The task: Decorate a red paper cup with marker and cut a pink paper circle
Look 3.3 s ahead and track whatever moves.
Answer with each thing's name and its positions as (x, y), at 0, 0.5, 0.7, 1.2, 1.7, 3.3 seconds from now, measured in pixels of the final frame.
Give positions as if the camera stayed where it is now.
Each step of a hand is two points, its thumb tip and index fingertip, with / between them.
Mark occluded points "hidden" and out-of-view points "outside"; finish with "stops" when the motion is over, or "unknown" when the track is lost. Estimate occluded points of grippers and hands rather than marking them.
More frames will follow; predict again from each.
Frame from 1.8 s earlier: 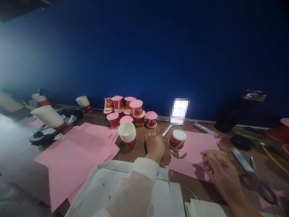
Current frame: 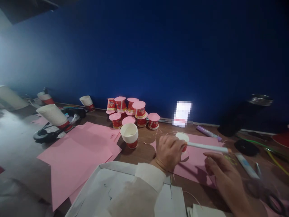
white marker with orange end: (205, 147) (221, 163) (223, 163) (225, 162) (223, 164) (161, 137)
orange marker cap: hidden hidden (199, 158) (201, 160) (199, 159) (156, 144)
left hand: (184, 145)/(184, 143) (196, 157)/(196, 154) (201, 162)/(198, 155) (202, 163)/(197, 158) (201, 161)/(198, 157) (191, 144)/(174, 127)
right hand: (206, 157)/(204, 157) (202, 158)/(199, 154) (202, 157)/(199, 158) (206, 157)/(208, 171) (206, 159)/(200, 161) (252, 180)/(243, 174)

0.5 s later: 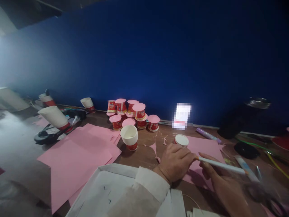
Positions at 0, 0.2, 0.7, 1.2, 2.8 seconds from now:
white marker with orange end: (220, 165) (222, 165) (224, 164) (222, 166) (161, 139)
orange marker cap: hidden (198, 160) (200, 161) (198, 161) (155, 146)
left hand: (195, 159)/(195, 156) (200, 164)/(197, 156) (201, 165)/(196, 160) (200, 162)/(197, 159) (190, 145)/(174, 128)
right hand: (201, 159)/(198, 155) (201, 159)/(198, 159) (205, 159)/(207, 173) (205, 160)/(200, 163) (251, 182)/(243, 176)

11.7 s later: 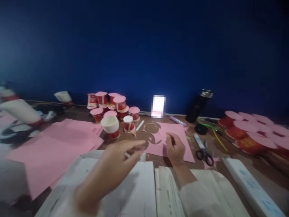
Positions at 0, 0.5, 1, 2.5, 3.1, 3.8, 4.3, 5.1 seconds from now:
white marker with orange end: (140, 126) (139, 125) (179, 134) (176, 137) (182, 134) (186, 136) (185, 140) (192, 142)
red paper cup: (129, 124) (129, 124) (129, 124) (129, 124) (129, 124) (145, 134) (161, 144) (182, 133)
orange marker cap: (135, 132) (153, 136) (168, 140) (165, 144) (149, 130) (142, 128) (136, 127) (136, 127)
left hand: (137, 141)/(138, 140) (134, 133)/(133, 133) (163, 138)/(164, 139) (164, 144)/(162, 146) (149, 132)/(147, 128) (135, 119)/(130, 107) (165, 138)/(160, 122) (159, 139)/(163, 133)
right hand: (169, 136)/(167, 134) (170, 135)/(169, 133) (170, 133)/(167, 135) (167, 137)/(164, 140) (175, 131)/(172, 135) (177, 131)/(173, 134) (181, 134)/(180, 130) (176, 132)/(186, 127)

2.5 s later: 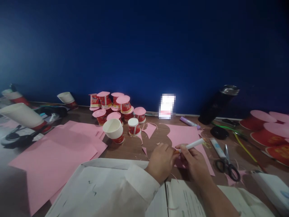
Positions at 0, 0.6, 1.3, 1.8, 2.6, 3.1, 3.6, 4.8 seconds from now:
white marker with orange end: (192, 145) (201, 143) (205, 144) (204, 149) (214, 153) (214, 154) hidden (172, 154)
red paper cup: (134, 127) (134, 127) (153, 140) (174, 154) (200, 141) (201, 140) hidden (163, 143)
pink paper sheet with circular cutouts: (185, 139) (185, 139) (185, 139) (185, 139) (182, 150) (175, 139) (163, 146) (175, 139)
orange marker cap: (177, 152) (157, 134) (148, 132) (142, 130) stops
left hand: (176, 153)/(174, 154) (158, 137)/(155, 132) (142, 123)/(135, 109) (180, 149)/(172, 128) (171, 148)/(175, 139) (163, 152)/(167, 152) (156, 145)/(159, 144) (164, 144)/(159, 128)
right hand: (180, 145)/(176, 147) (190, 139)/(186, 142) (193, 138)/(187, 140) (198, 142)/(196, 136) (192, 141)/(204, 133) (194, 140)/(205, 134) unknown

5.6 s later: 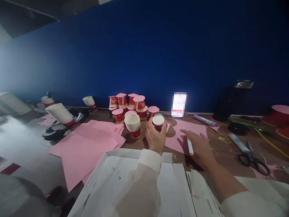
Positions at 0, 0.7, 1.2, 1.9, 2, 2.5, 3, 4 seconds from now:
white marker with orange end: (190, 146) (191, 134) (193, 126) (198, 144) (199, 144) (215, 141) (217, 142) (224, 141)
red paper cup: (158, 124) (161, 128) (160, 128) (165, 125) (169, 126) (183, 138) (185, 140) (185, 142)
pink paper sheet with circular cutouts: (182, 136) (179, 136) (178, 134) (192, 137) stops
left hand: (163, 123)/(153, 117) (166, 127)/(158, 124) (165, 127)/(157, 124) (170, 126)/(159, 117) (174, 128)/(163, 117) (188, 141)/(179, 125) (191, 144)/(183, 128) (180, 132)/(184, 128)
right hand: (185, 144)/(179, 133) (182, 130)/(179, 125) (184, 123)/(181, 121) (190, 138)/(188, 134) (190, 139)/(188, 135) (204, 134)/(201, 129) (204, 132)/(201, 129) (204, 133)/(204, 133)

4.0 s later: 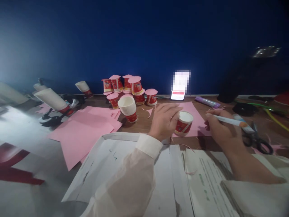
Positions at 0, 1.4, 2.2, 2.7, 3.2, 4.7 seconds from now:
white marker with orange end: (228, 121) (229, 116) (209, 126) (191, 134) (191, 135) (206, 130)
left hand: (178, 113)/(184, 108) (187, 122)/(189, 113) (188, 122)/(187, 111) stops
right hand: (206, 114)/(205, 114) (204, 117)/(207, 121) (191, 129)/(192, 130) (179, 135)/(179, 133) (178, 136)/(178, 135) (193, 132)/(195, 135)

